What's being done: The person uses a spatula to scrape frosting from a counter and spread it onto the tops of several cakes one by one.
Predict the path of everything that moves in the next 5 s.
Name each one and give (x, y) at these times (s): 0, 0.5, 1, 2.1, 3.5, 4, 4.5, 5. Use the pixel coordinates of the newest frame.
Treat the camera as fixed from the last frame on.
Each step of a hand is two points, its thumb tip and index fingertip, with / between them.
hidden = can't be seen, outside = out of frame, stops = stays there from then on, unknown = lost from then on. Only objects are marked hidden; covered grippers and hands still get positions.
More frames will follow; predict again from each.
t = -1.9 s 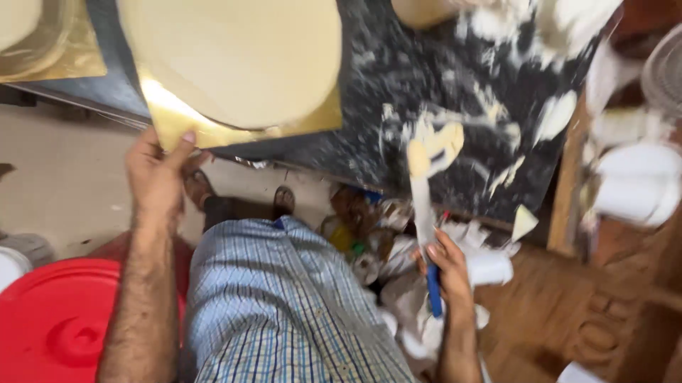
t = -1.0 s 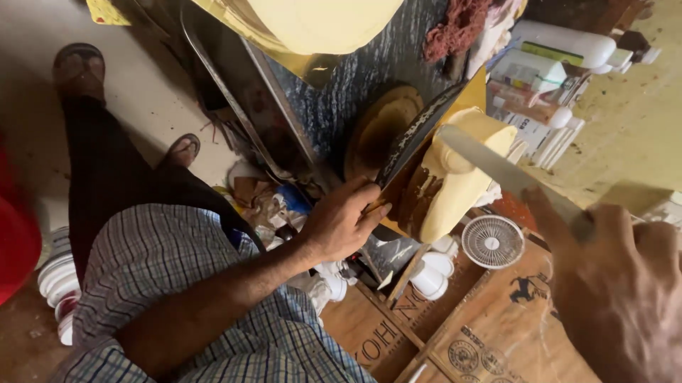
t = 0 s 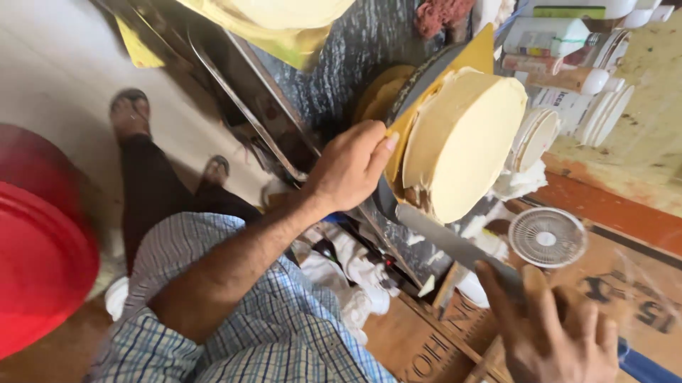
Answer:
blue-handled metal spatula: (501, 274) (436, 254) (411, 256) (483, 294) (492, 166) (487, 198) (499, 311) (405, 265)
large frosted cake on gold board: (458, 140) (392, 96) (368, 54) (428, 114) (453, 128) (461, 127) (474, 172) (421, 99)
dark round cake turntable: (422, 122) (379, 110) (362, 79) (399, 117) (411, 114) (418, 113) (448, 170) (406, 114)
left hand: (393, 139)/(378, 147) (294, 115)/(282, 98) (286, 107)/(284, 88) (316, 89)/(314, 86) (384, 202)/(381, 156) (387, 180)/(377, 150) (390, 168)/(373, 171) (338, 135)/(332, 127)
right hand: (526, 301)/(500, 266) (429, 268)/(435, 259) (400, 264)/(412, 253) (485, 310)/(482, 290) (535, 191)/(507, 154) (515, 229)/(497, 195) (497, 337)/(512, 317) (388, 295)/(406, 275)

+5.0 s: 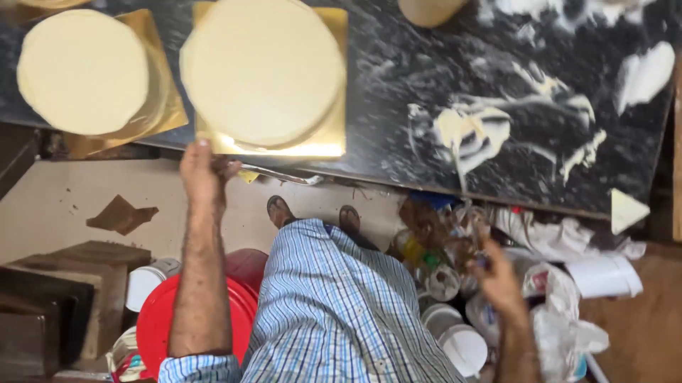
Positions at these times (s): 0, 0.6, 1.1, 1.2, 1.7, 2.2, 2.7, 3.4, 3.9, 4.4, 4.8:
blue-handled metal spatula: (470, 213) (552, 193) (439, 156) (405, 163) (485, 193) (408, 193) (356, 185) (358, 175) (352, 185) (356, 184) (449, 186)
large frosted cake on gold board: (264, 72) (260, 59) (270, 72) (268, 74) (266, 70) (259, 59) (256, 66) (272, 75) (273, 78) (274, 67) (270, 67)
dark round cake turntable: (269, 90) (273, 77) (273, 89) (272, 91) (270, 90) (266, 83) (260, 87) (275, 95) (277, 95) (274, 89) (269, 89)
left hand: (203, 142)/(214, 141) (205, 126)/(217, 124) (210, 160)/(247, 150) (197, 160)/(244, 141) (222, 158)/(221, 143) (154, 70)/(172, 71) (277, 189)/(269, 169) (267, 194)/(240, 158) (253, 195)/(230, 148) (276, 201)/(261, 163) (234, 160)/(230, 156)
right hand: (471, 259)/(480, 223) (550, 219)/(558, 203) (430, 197)/(447, 179) (400, 196)/(416, 176) (461, 217)/(474, 215) (412, 234)/(403, 226) (365, 238)/(372, 206) (359, 248)/(377, 216) (347, 251)/(364, 217) (355, 254)/(373, 218) (429, 226)/(444, 203)

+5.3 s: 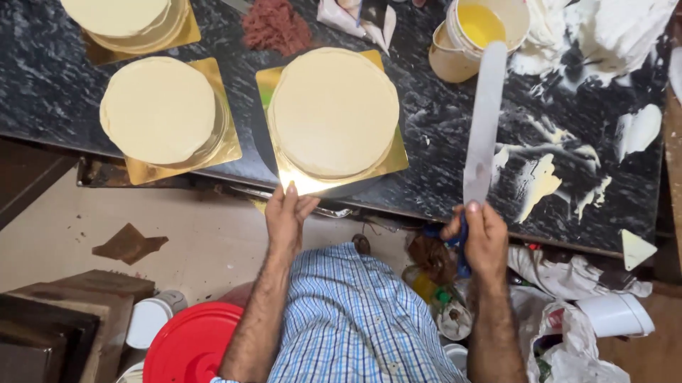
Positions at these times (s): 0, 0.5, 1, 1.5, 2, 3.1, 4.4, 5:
blue-handled metal spatula: (478, 160) (445, 148) (447, 152) (446, 148) (460, 131) (365, 161) (393, 165) (411, 158)
large frosted cake on gold board: (334, 113) (341, 118) (336, 121) (334, 120) (340, 120) stops
left hand: (291, 186)/(301, 184) (289, 185)/(300, 184) (283, 187)/(296, 187) (282, 191)/(290, 192) (304, 203)/(298, 181) (308, 216)/(297, 181) (337, 238)/(337, 204) (257, 142)/(273, 143)
right hand: (472, 206)/(458, 208) (404, 176)/(420, 163) (399, 180)/(415, 168) (401, 176)/(415, 167) (462, 176)/(470, 142) (392, 194)/(383, 172) (399, 192)/(396, 167) (415, 188)/(411, 163)

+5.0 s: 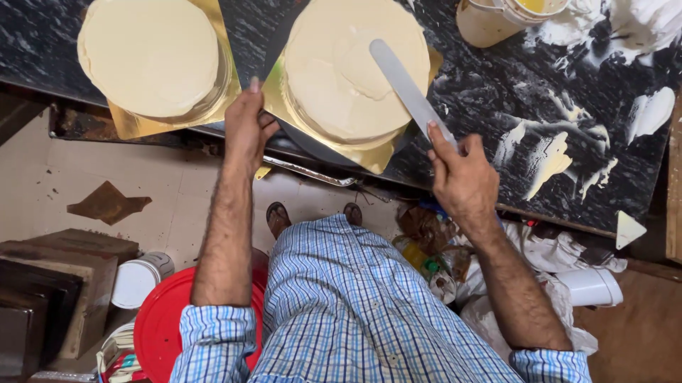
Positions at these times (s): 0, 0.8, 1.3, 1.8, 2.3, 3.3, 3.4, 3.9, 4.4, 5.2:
blue-handled metal spatula: (428, 121) (408, 132) (391, 131) (540, 164) (472, 120) (448, 114) (435, 117) (400, 129) (376, 131) (464, 172)
large frosted cake on gold board: (356, 68) (362, 66) (364, 60) (358, 59) (351, 63) (352, 67) (347, 66) (347, 64) (354, 59) (340, 59)
dark round cake turntable: (347, 89) (353, 86) (356, 79) (349, 77) (346, 82) (346, 87) (342, 85) (341, 84) (347, 79) (340, 76)
left hand: (255, 88)/(271, 90) (356, 194)/(343, 153) (359, 197)/(348, 156) (264, 105)/(272, 98) (265, 102)/(277, 99) (270, 131)/(258, 98) (279, 138)/(267, 101) (316, 165)/(300, 135) (356, 207)/(354, 160) (282, 130)/(285, 123)
right hand: (429, 155)/(428, 127) (417, 171)/(416, 140) (401, 176)/(399, 143) (511, 184)/(530, 178) (464, 167)/(477, 137) (450, 156)/(451, 129) (444, 160)/(443, 132) (412, 173)/(409, 143) (391, 182)/(386, 149) (456, 215)/(463, 189)

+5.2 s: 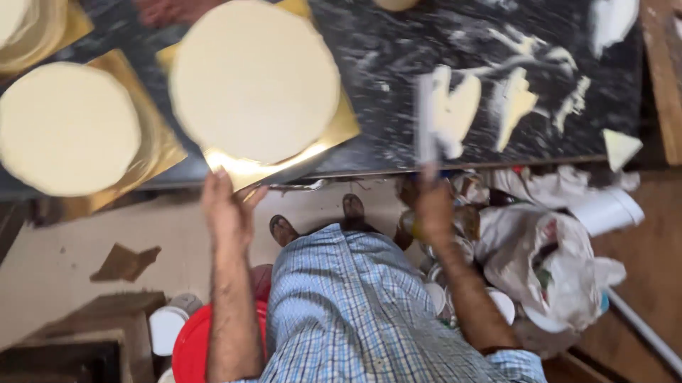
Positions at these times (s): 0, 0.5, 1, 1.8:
blue-handled metal spatula: (426, 151) (523, 159) (533, 144) (495, 118)
large frosted cake on gold board: (256, 85) (222, 94) (235, 92) (270, 77)
dark round cake turntable: (262, 101) (243, 105) (249, 100) (274, 91)
left hand: (221, 172)/(226, 162) (202, 170)/(200, 163) (213, 166)/(214, 159) (236, 160)/(237, 150)
right hand: (432, 195)/(431, 168) (517, 187)/(522, 168) (529, 161)/(534, 150) (476, 164)/(487, 141)

